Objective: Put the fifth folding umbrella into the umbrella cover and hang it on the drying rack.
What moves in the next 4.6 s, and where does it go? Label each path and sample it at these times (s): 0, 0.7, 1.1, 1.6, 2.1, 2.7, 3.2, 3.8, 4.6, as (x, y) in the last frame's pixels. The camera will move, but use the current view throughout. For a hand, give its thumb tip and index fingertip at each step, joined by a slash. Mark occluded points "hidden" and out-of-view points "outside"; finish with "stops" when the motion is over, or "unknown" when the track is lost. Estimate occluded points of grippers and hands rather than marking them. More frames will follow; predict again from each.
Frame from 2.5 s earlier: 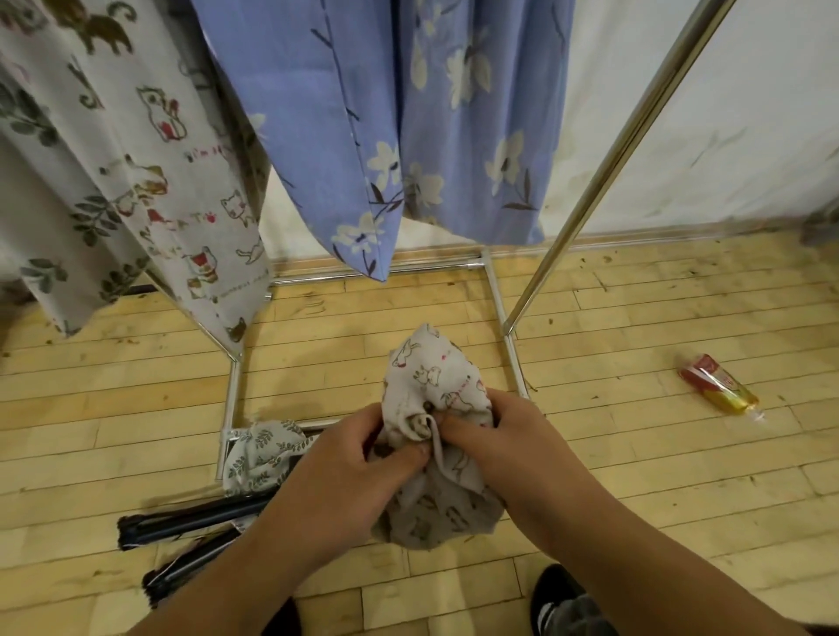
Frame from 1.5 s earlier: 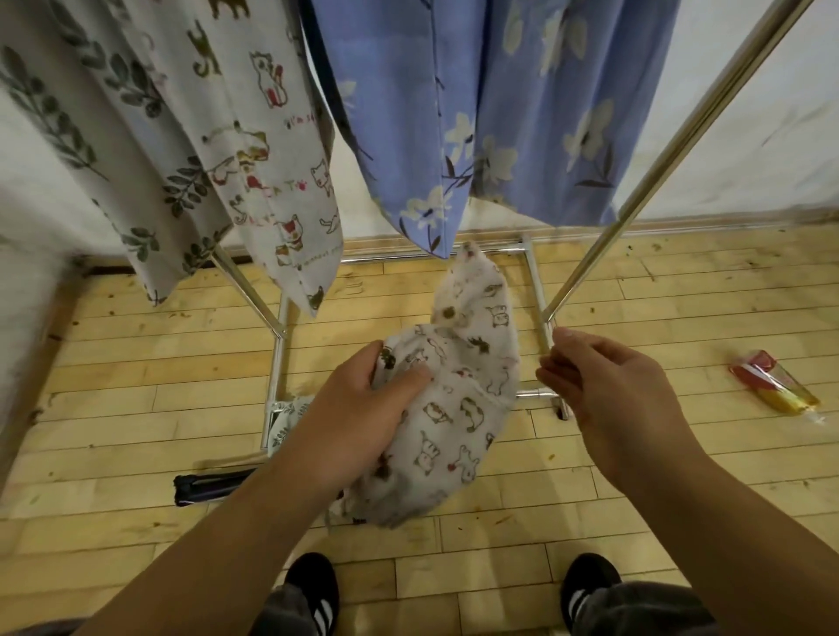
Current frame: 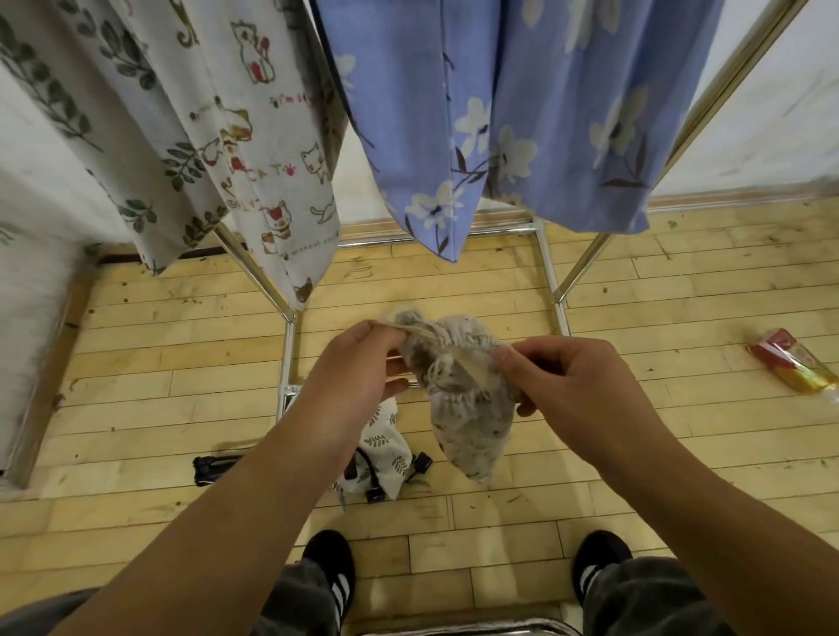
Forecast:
cat-print drawstring umbrella cover: (461, 391) (480, 381) (473, 384) (469, 377) (466, 373) (468, 369) (488, 399) (486, 400) (451, 420)
left hand: (402, 337)/(423, 339) (438, 374)/(437, 347) (393, 374)/(400, 380) (445, 395)/(444, 296) (448, 397)/(444, 293) (450, 399)/(450, 295) (457, 412)/(499, 317) (436, 371)/(458, 344) (328, 382)/(349, 360)
right hand: (499, 345)/(486, 357) (519, 320)/(503, 342) (528, 322)/(514, 333) (526, 323)/(514, 314) (509, 343)/(486, 323) (509, 343)/(496, 333) (500, 345)/(503, 311) (512, 324)/(502, 351) (473, 354)/(469, 365)

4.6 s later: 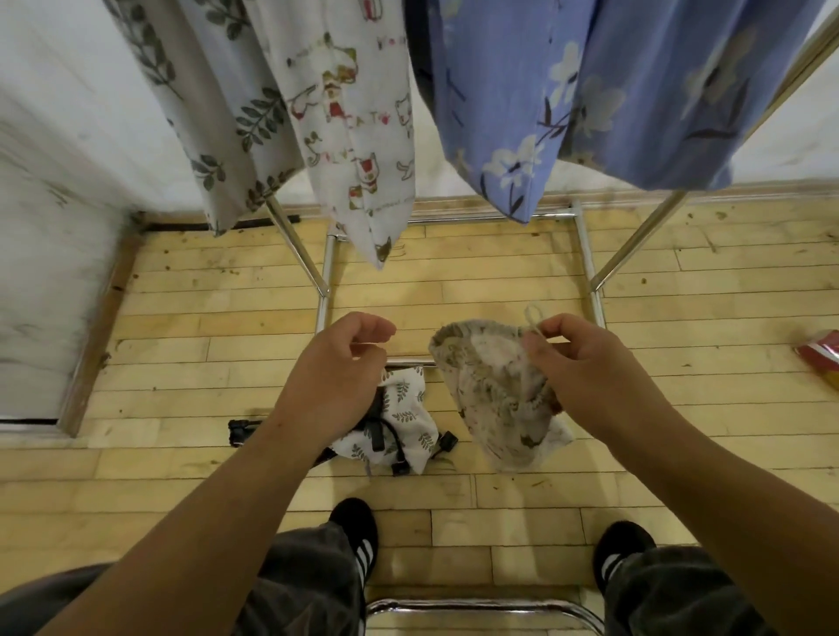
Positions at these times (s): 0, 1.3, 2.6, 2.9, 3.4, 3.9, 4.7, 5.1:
cat-print drawstring umbrella cover: (498, 391) (435, 381) (481, 381) (501, 400) (559, 414) (602, 433) (552, 391) (554, 383)
black folding umbrella (pump-like, with T-handle): (256, 430) (313, 423) (308, 404) (295, 408) (277, 412) (346, 413) (383, 444) (409, 429)
left hand: (376, 347)/(398, 326) (346, 429)/(345, 411) (348, 400)/(349, 378) (347, 401)/(348, 372) (393, 391)/(395, 340) (426, 387)/(430, 341) (446, 434)/(457, 404) (426, 452)/(467, 431)
right hand: (525, 326)/(519, 337) (461, 372)/(454, 375) (501, 373)/(498, 375) (518, 367)/(519, 377) (585, 392)/(586, 396) (638, 426)/(645, 423) (566, 415)/(573, 385) (570, 405)/(555, 394)

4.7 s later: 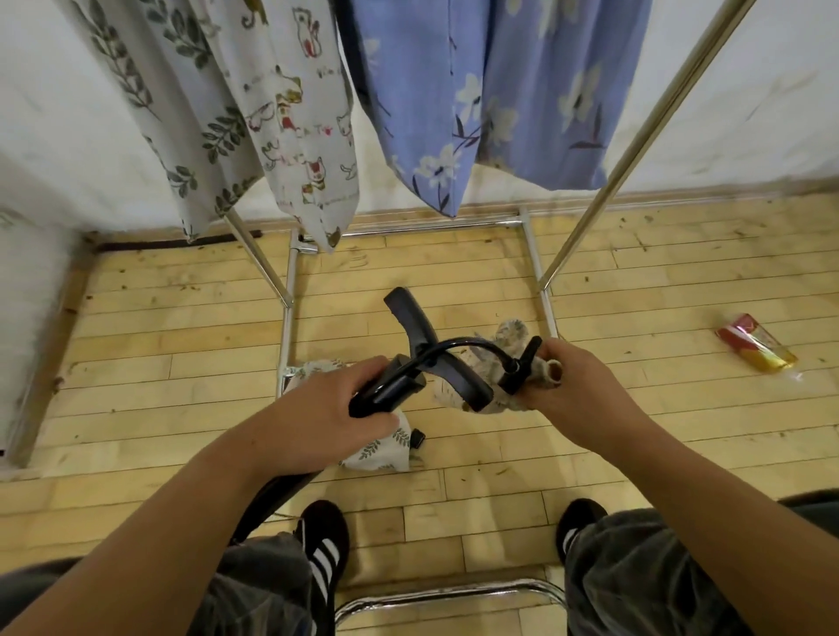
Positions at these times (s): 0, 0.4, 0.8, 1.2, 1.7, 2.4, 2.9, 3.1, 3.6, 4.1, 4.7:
cat-print drawstring umbrella cover: (496, 371) (496, 364) (471, 363) (454, 408) (455, 401) (462, 374) (471, 379) (491, 380) (477, 367) (490, 377) (487, 397)
black folding umbrella (pump-like, with T-handle): (343, 422) (367, 407) (366, 391) (382, 389) (358, 386) (297, 399) (292, 400) (282, 394) (262, 393) (270, 394) (305, 399)
left hand: (401, 412)/(410, 385) (384, 430)/(417, 404) (375, 411)/(386, 401) (399, 416)/(430, 389) (407, 390)/(410, 376) (350, 392)/(369, 372) (345, 390)/(366, 373) (342, 380)/(359, 358) (320, 372)/(342, 349) (341, 377)/(360, 354) (391, 386)/(400, 358)
right hand: (508, 391)/(513, 365) (512, 382)/(498, 373) (520, 401)/(508, 397) (501, 404)/(477, 402) (500, 383)/(485, 378) (520, 355)/(497, 340) (544, 343)/(511, 333) (538, 341)/(510, 337) (541, 341)/(513, 325) (526, 342)/(494, 326) (493, 368)/(494, 369)

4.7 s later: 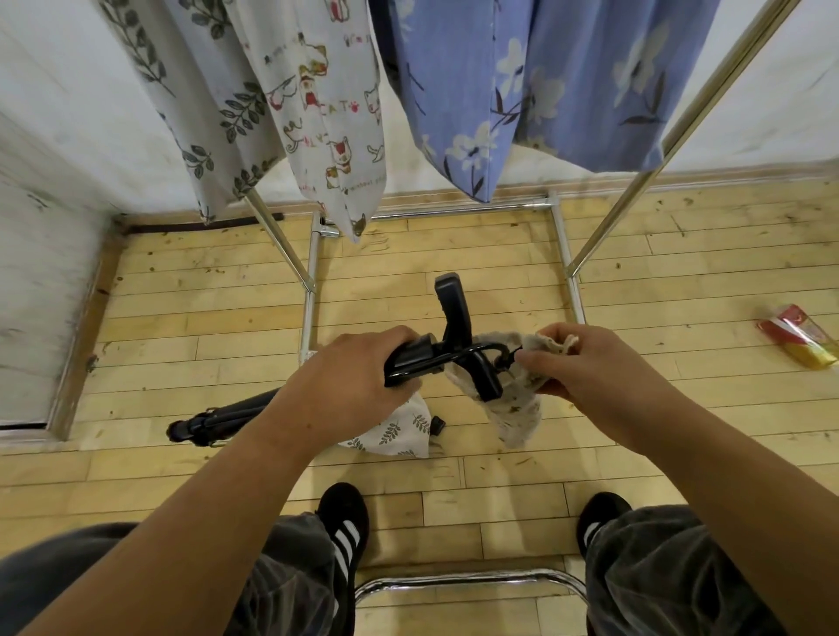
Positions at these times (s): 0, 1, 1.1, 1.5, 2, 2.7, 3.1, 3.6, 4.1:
cat-print drawstring umbrella cover: (515, 391) (528, 360) (524, 365) (518, 391) (510, 359) (484, 377) (482, 379) (494, 372) (491, 368)
black folding umbrella (pump-like, with T-handle): (328, 388) (345, 399) (344, 398) (333, 405) (313, 404) (410, 391) (362, 436) (380, 458) (381, 460)
left hand: (414, 376)/(424, 348) (451, 399)/(448, 386) (450, 400)/(450, 381) (448, 410)/(449, 375) (441, 391)/(441, 360) (437, 402)/(422, 336) (437, 405)/(444, 363) (461, 390)/(447, 373) (433, 383)/(444, 398)
right hand: (522, 361)/(523, 362) (565, 305)/(545, 289) (550, 308)/(526, 296) (532, 308)/(500, 296) (532, 301)/(494, 285) (493, 339)/(453, 336) (490, 334)/(451, 328) (506, 316)/(477, 299) (518, 311)/(490, 312)

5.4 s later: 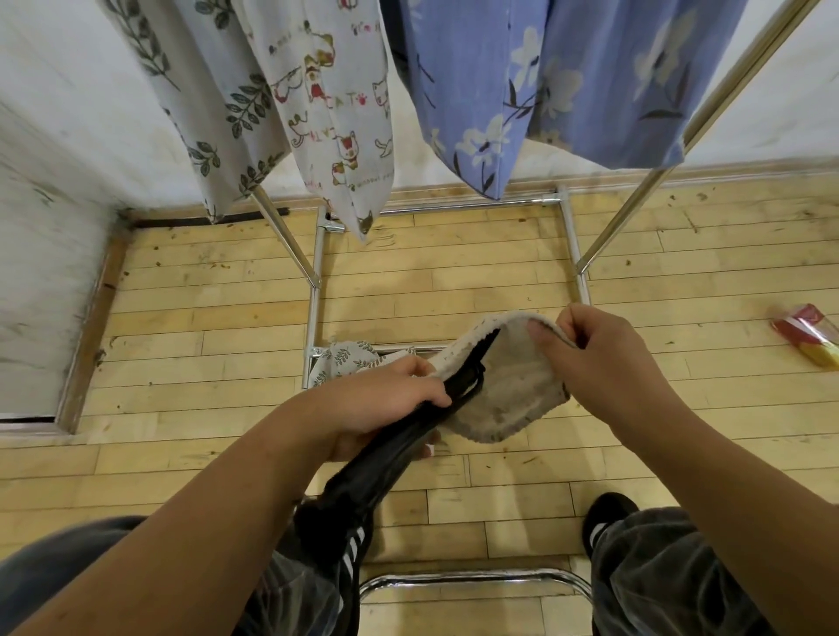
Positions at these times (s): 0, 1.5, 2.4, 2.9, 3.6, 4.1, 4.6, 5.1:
cat-print drawstring umbrella cover: (503, 378) (488, 380) (476, 376) (449, 358) (444, 359) (451, 354) (473, 364) (487, 384)
black folding umbrella (pump-like, with T-handle): (393, 449) (392, 447) (481, 416) (466, 400) (489, 363) (499, 345) (494, 342) (496, 352)
left hand: (448, 399)/(444, 391) (438, 396)/(417, 404) (437, 333)/(447, 341) (413, 299)/(428, 306) (383, 309)/(376, 312) (375, 313)/(386, 319) (465, 330)/(469, 337) (489, 387)/(484, 336)
right hand: (532, 321)/(567, 353) (504, 352)/(527, 359) (508, 361)/(493, 383) (460, 468)/(452, 367) (485, 386)/(489, 341) (494, 362)/(507, 328) (487, 347)/(512, 344) (498, 342)/(502, 370)

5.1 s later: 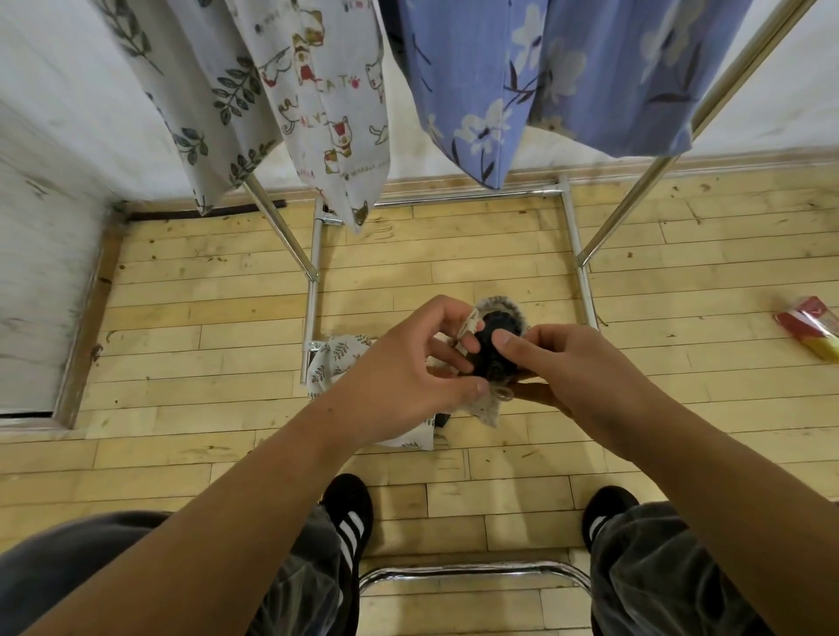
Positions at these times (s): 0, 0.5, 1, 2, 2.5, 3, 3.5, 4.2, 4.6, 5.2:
cat-print drawstring umbrella cover: (486, 380) (476, 387) (481, 385) (484, 386) (502, 416) (471, 402) (486, 381) (471, 401) (469, 404) (471, 416)
black folding umbrella (pump-like, with T-handle): (496, 348) (496, 339) (496, 347) (506, 349) (526, 364) (502, 354) (496, 366) (498, 408) (494, 406) (488, 404)
left hand: (489, 383)/(484, 331) (489, 380)/(477, 356) (474, 363)/(486, 331) (469, 380)/(504, 328) (507, 403)/(536, 342) (486, 380)/(518, 310) (495, 371)/(488, 325) (480, 372)/(475, 321) (484, 385)/(489, 349) (481, 377)/(475, 342)
right hand: (498, 337)/(501, 365) (503, 328)/(496, 356) (490, 343)/(505, 361) (482, 365)/(479, 318) (484, 377)/(502, 359) (475, 381)/(465, 327) (490, 340)/(480, 355) (464, 361)/(474, 388) (463, 370)/(464, 399) (468, 363)/(460, 392)

